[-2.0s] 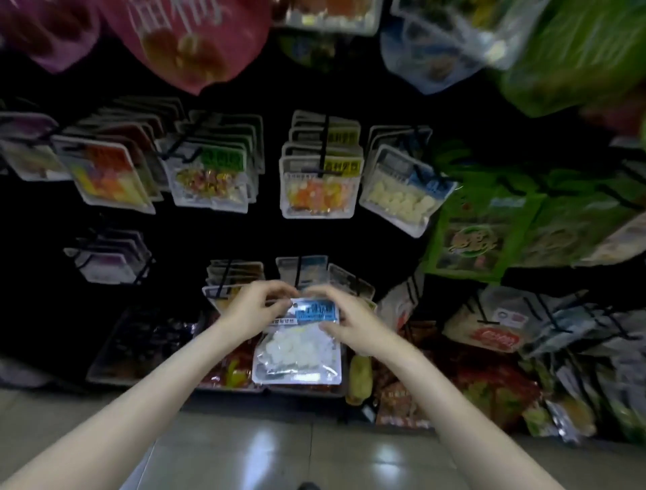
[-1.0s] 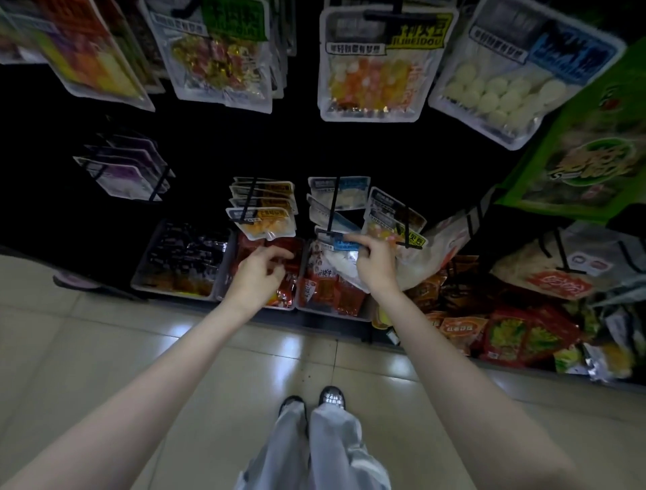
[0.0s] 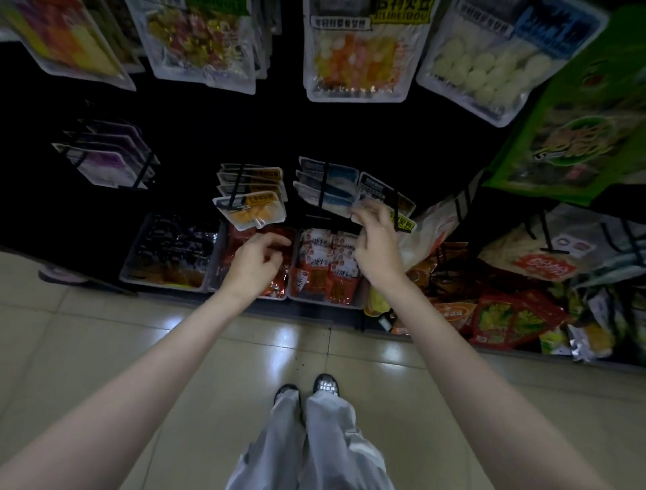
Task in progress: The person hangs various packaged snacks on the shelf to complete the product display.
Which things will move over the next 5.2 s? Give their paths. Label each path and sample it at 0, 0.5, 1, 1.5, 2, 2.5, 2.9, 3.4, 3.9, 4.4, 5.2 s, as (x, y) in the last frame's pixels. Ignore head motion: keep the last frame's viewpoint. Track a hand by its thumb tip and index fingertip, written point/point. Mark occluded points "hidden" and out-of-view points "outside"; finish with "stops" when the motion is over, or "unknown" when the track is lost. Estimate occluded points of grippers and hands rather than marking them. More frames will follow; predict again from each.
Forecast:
jelly bean pack with yellow label: (400, 219) (386, 223) (407, 276) (383, 164) (365, 68) (361, 47) stops
milk tablet pack with blue label: (502, 56) (502, 56) (502, 56) (502, 56) (502, 56) (502, 56) (498, 46) (496, 55) (525, 34) (504, 35) (504, 35)
green and gold candy pack: outside outside outside outside outside outside outside outside outside hidden (277, 131)
left hand: (275, 251)/(289, 242) (293, 253)/(308, 245) (337, 249)/(349, 228) (348, 114)/(341, 78) (342, 103)/(356, 26) (337, 221)/(348, 178) (393, 149)/(435, 108) (424, 99)/(469, 47) (471, 53)/outside unknown
right hand: (367, 235)/(354, 207) (407, 223)/(399, 213) (427, 249)/(418, 249) (444, 129)/(411, 109) (396, 76)/(390, 3) (426, 212)/(414, 198) (514, 99)/(561, 42) (570, 62)/(546, 74) (603, 19)/outside unknown

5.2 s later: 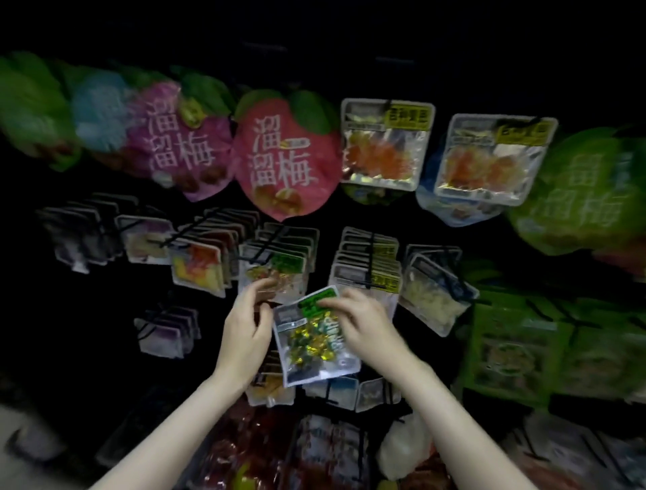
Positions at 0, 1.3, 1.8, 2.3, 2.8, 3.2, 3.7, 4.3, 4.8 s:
green and gold candy pack: (315, 337) (271, 290) (266, 277) stops
jelly bean pack with yellow label: (495, 160) (495, 160) (495, 160) (495, 159) (535, 159) (465, 212) (447, 211) (385, 335) (375, 315)
jelly bean pack with yellow label: (384, 144) (384, 144) (384, 144) (384, 144) (394, 149) (400, 145) (388, 150) (303, 315) (315, 327)
left hand: (267, 299)/(278, 278) (255, 300)/(265, 277) (273, 258)/(291, 244) (404, 206)/(412, 168) (390, 140)/(361, 92) (377, 117)/(382, 94) (379, 96)/(386, 85) (322, 290)/(327, 288) (324, 296)/(335, 295)
right hand: (333, 308)/(315, 297) (291, 280)/(283, 253) (346, 258)/(346, 228) (514, 159)/(579, 142) (576, 139)/(583, 157) (502, 171)/(510, 181) (480, 167)/(487, 177) (409, 312)/(386, 290) (400, 307)/(386, 275)

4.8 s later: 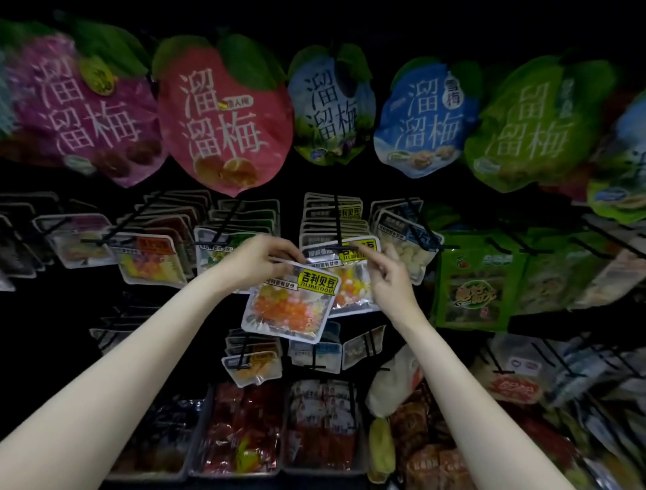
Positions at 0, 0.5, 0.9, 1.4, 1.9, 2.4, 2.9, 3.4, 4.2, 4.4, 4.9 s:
jelly bean pack with yellow label: (348, 277) (354, 264) (352, 267) (342, 266) hidden hidden hidden hidden hidden hidden hidden
jelly bean pack with yellow label: (291, 301) (308, 294) (312, 301) (308, 310) (339, 283) (335, 284) (333, 270) stops
light blue plum pouch with purple plums: (621, 162) (621, 162) (621, 162) (621, 162) (621, 162) (621, 162) (621, 162) (621, 162) outside outside (486, 135)
left hand: (294, 268)/(306, 265) (309, 260)/(325, 252) (311, 267)/(327, 241) (314, 283)/(328, 248) (333, 246)/(337, 241) (326, 246)/(337, 240) (304, 249)/(317, 229) (398, 219)/(414, 203) (643, 163)/(615, 121) (617, 197)/(616, 155) (441, 172)/(374, 147)
right hand: (372, 265)/(353, 235) (368, 268)/(349, 248) (366, 270)/(349, 249) (366, 270)/(353, 244) (357, 252)/(354, 236) (352, 250)/(349, 236) (376, 275)/(384, 246) (526, 241)/(539, 215) outside outside (483, 151)/(488, 84)

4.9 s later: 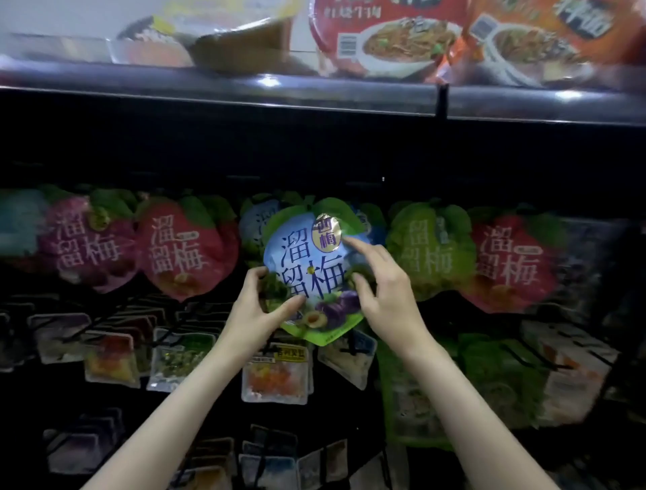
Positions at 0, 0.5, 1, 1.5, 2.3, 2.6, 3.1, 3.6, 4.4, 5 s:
light blue plum pouch with purple plums: (314, 271) (253, 254) (247, 254) (253, 251) (258, 255) (262, 259) (273, 243) (266, 245) stops
pink plum pouch: (510, 263) (510, 263) (510, 263) (510, 263) (510, 263) (510, 263) (510, 263) (510, 263) (539, 257) (557, 261)
green plum pouch: (429, 249) (429, 249) (429, 249) (429, 249) (429, 249) (429, 249) (429, 249) (429, 249) (412, 243) (421, 242)
left hand: (313, 291)/(279, 269) (256, 234)/(253, 197) (257, 231)/(254, 201) (254, 220)/(251, 190) (249, 226)/(249, 199) (253, 229)/(256, 203) (271, 237)/(270, 211) (367, 271)/(377, 244) (439, 298)/(460, 265) (450, 305)/(463, 275)
right hand: (353, 274)/(342, 231) (293, 254)/(281, 223) (287, 249)/(275, 220) (291, 243)/(280, 214) (293, 247)/(283, 220) (297, 252)/(285, 225) (301, 272)/(302, 240) (472, 280)/(499, 256) (544, 256)/(551, 230) (558, 253)/(560, 228)

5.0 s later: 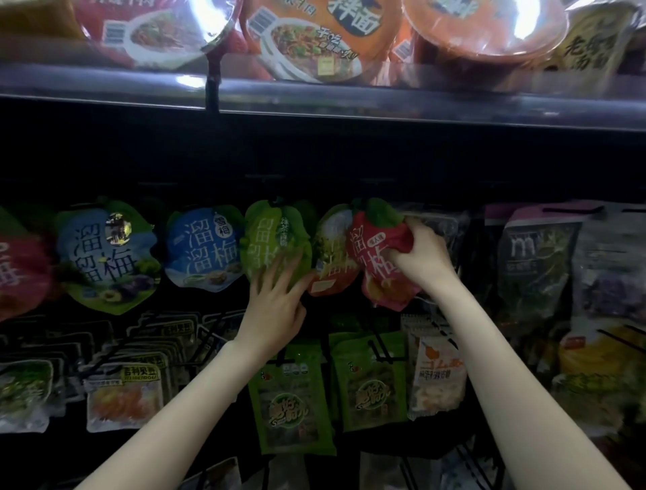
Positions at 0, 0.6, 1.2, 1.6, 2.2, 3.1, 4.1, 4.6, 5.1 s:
pink plum pouch: (384, 255) (372, 260) (286, 271) (101, 284) outside (9, 271) outside outside outside
green plum pouch: (276, 242) (279, 247) outside stops
left hand: (299, 305)/(311, 274) (314, 299)/(316, 268) (244, 267)/(238, 235) (34, 297)/(22, 260) outside outside outside outside outside
right hand: (385, 247)/(391, 222) (379, 254)/(390, 224) (284, 268)/(287, 225) (95, 264)/(110, 210) outside outside outside outside outside

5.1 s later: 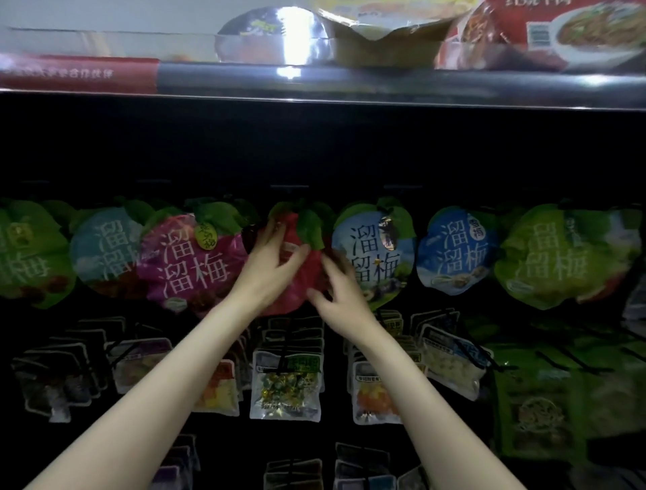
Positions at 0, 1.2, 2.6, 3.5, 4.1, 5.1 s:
pink plum pouch: (295, 258) (309, 265) stops
green plum pouch: (555, 256) (601, 252) (645, 250) (562, 238) (543, 248) (543, 248)
white, green and red bayberry pouch: (616, 253) (616, 253) (616, 253) (624, 259) (629, 256) (622, 254)
left hand: (311, 244)/(291, 211) (503, 272)/(509, 228) (574, 260)/(564, 230) (568, 264)/(557, 232) (504, 287)/(506, 254) (526, 356)/(533, 336)
right hand: (304, 283)/(307, 243) (574, 253)/(610, 225) outside outside (639, 297)/(638, 273) (586, 373)/(574, 354)

